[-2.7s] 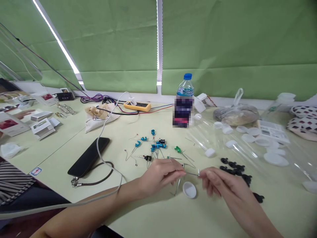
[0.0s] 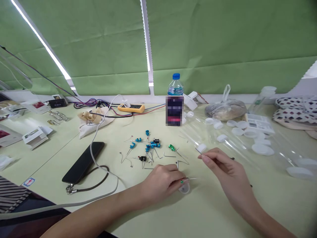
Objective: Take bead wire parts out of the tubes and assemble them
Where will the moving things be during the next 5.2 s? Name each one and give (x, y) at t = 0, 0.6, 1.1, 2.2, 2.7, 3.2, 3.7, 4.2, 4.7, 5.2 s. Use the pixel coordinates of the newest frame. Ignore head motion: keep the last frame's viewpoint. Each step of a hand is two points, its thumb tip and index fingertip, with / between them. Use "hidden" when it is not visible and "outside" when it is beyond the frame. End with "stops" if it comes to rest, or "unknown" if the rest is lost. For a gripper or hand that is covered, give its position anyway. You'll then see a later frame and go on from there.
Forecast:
small silver hex key: (200, 152) (185, 162) (186, 157) (188, 166) (188, 170) (188, 169) (189, 170) (188, 173) (193, 172) (190, 169)
blue wire part with green bead: (182, 180) (169, 162) (164, 166) stops
green bead wire part: (172, 147) (172, 147) (175, 151) (178, 160) (179, 164) (180, 163) (180, 164) (180, 167) (179, 165) (177, 163)
left hand: (185, 180)/(184, 182) (173, 162)/(169, 161) (171, 149)/(173, 151) (182, 163)/(183, 158) (185, 174)/(182, 165) (183, 165)/(182, 163) (185, 168)/(186, 164) (187, 172)/(186, 175) (182, 167)/(186, 169) (185, 165)/(184, 169)
right hand: (204, 157)/(202, 163) (196, 158)/(194, 164) (193, 161)/(192, 166) (194, 171)/(192, 175) (192, 175)/(190, 181) (191, 174)/(188, 180) (192, 172)/(192, 184) (198, 183)/(186, 177) (194, 164)/(194, 180) (197, 172)/(189, 163)

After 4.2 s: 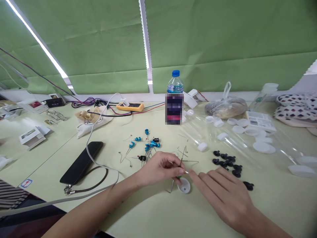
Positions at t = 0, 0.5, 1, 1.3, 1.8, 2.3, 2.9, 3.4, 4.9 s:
small silver hex key: (188, 173) (194, 172) (190, 168) (192, 167) (191, 165) (189, 166) (191, 166) (187, 167) (194, 169)
green bead wire part: (180, 167) (180, 165) (178, 163) (178, 162) (176, 159) (175, 161) (175, 162) (176, 160) (181, 166)
left hand: (188, 172)/(187, 175) (182, 167)/(187, 169) (186, 164)/(185, 168) (181, 167)/(186, 167) (182, 162)/(184, 165) (180, 162)/(184, 166) (177, 163)/(184, 166) (179, 159)/(182, 164) (187, 168)/(188, 167)
right hand: (199, 183)/(186, 176) (195, 163)/(194, 180) (198, 172)/(190, 163) (197, 161)/(198, 187) (199, 171)/(189, 163) (194, 173)/(188, 171) (195, 164)/(198, 185) (194, 172)/(191, 181) (203, 173)/(199, 178)

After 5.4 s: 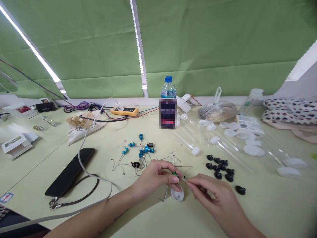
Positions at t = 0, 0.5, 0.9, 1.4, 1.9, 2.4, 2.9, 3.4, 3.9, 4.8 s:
small silver hex key: (186, 181) (184, 180) (183, 182) (188, 184) (186, 179) (182, 181) (204, 161) (199, 165) (193, 166) (188, 168)
green bead wire part: (175, 175) (174, 174) (174, 174) (172, 176) (171, 175) (168, 173) (174, 189) (161, 158) (157, 150) (172, 155)
left hand: (181, 179)/(182, 178) (181, 178)/(181, 177) (181, 180)/(181, 180) (180, 178)/(180, 185) (182, 176)/(179, 181) (175, 175)/(180, 180) (179, 189)/(187, 196) (165, 156)/(169, 160) (163, 151)/(164, 147) (153, 145)/(154, 147)
right hand: (188, 184)/(188, 192) (188, 186)/(188, 194) (188, 185)/(187, 195) (194, 186)/(186, 192) (197, 195)/(185, 185) (185, 186)/(195, 203) (204, 161)/(209, 173) (199, 165)/(205, 178) (195, 168)/(201, 181) (191, 172)/(195, 185)

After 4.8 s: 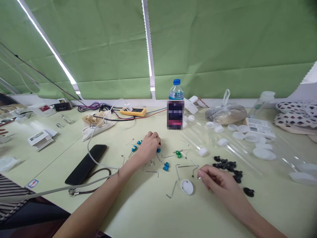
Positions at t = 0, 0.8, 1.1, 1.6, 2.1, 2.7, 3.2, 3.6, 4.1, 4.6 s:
small silver hex key: (196, 167) (195, 168) (194, 168) (194, 168) (194, 169) (192, 173) (197, 178) (196, 176) (192, 176) (192, 182)
black bead wire part: (158, 145) (152, 133) (152, 133) (150, 134) (152, 136) (173, 151) (188, 181) (184, 170) (184, 170) (183, 173)
left hand: (160, 144)/(161, 147) (154, 130)/(156, 131) (157, 135)/(155, 135) (158, 136)/(154, 135) (159, 135)/(155, 137) (172, 150)/(173, 150) (191, 188)/(189, 182) (189, 177)/(187, 172) (190, 180)/(187, 173) (189, 179)/(187, 181)
right hand: (198, 171)/(202, 183) (198, 172)/(199, 183) (198, 173)/(200, 185) (197, 173)/(201, 186) (197, 173)/(201, 186) (196, 178)/(198, 189) (201, 178)/(202, 192) (204, 182)/(199, 182) (200, 184)/(194, 183) (196, 185)/(193, 191)

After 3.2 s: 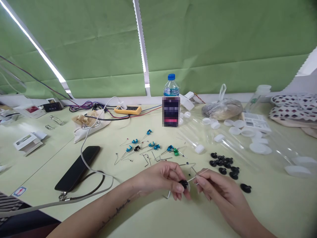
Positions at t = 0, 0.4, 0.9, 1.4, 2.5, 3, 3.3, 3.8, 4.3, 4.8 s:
small silver hex key: (194, 177) (193, 176) (189, 175) (189, 181) (192, 179) (193, 183) (189, 180) (194, 183) (192, 182) (186, 172)
black bead wire part: (183, 184) (179, 172) (179, 171) (178, 174) (179, 178) (180, 182) (177, 173) (182, 180) (180, 182) (174, 169)
left hand: (187, 189)/(185, 183) (185, 178)/(183, 172) (186, 180)/(183, 173) (185, 179)/(184, 181) (174, 178)/(188, 178) (173, 181)/(187, 180) (181, 177)/(186, 183) (178, 179)/(188, 181) (174, 178)/(185, 178) (174, 169)/(181, 173)
right hand: (198, 178)/(199, 192) (201, 181)/(196, 182) (197, 183)/(190, 183) (193, 185)/(189, 191) (192, 182)/(196, 198) (195, 170)/(198, 203) (194, 185)/(191, 191) (191, 181)/(196, 203) (197, 171)/(200, 206) (198, 176)/(191, 187)

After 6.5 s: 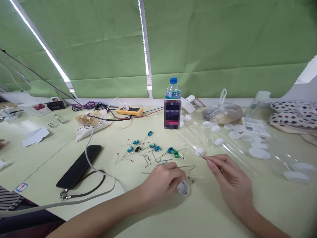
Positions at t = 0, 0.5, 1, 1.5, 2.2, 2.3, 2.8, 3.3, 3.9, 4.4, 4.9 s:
small silver hex key: (203, 157) (202, 155) (201, 157) (200, 157) (198, 160) (198, 162) (197, 177) (194, 172) (190, 176) (195, 192) (194, 186)
black bead wire part: (180, 180) (171, 166) (174, 168) stops
blue bead wire part: (170, 151) (170, 151) (170, 151) (171, 148) (169, 146) (170, 149) (175, 157) (184, 170) (185, 172) (188, 194) (188, 186)
left hand: (180, 175)/(185, 181) (180, 166)/(177, 155) (165, 148)/(165, 147) (173, 148)/(171, 148) (169, 146)/(169, 147) (169, 147)/(171, 149) (175, 154)/(177, 153) (186, 170)/(189, 168) (187, 177)/(184, 172) (195, 189)/(193, 197) (177, 184)/(193, 184)
right hand: (209, 163)/(204, 160) (207, 162)/(203, 160) (207, 163)/(203, 162) (206, 163)/(202, 162) (207, 167)/(204, 173) (206, 169)/(204, 176) (208, 181)/(198, 178) (204, 180)/(198, 178) (199, 182)/(194, 183) (208, 199)/(194, 192) (197, 177)/(201, 201)

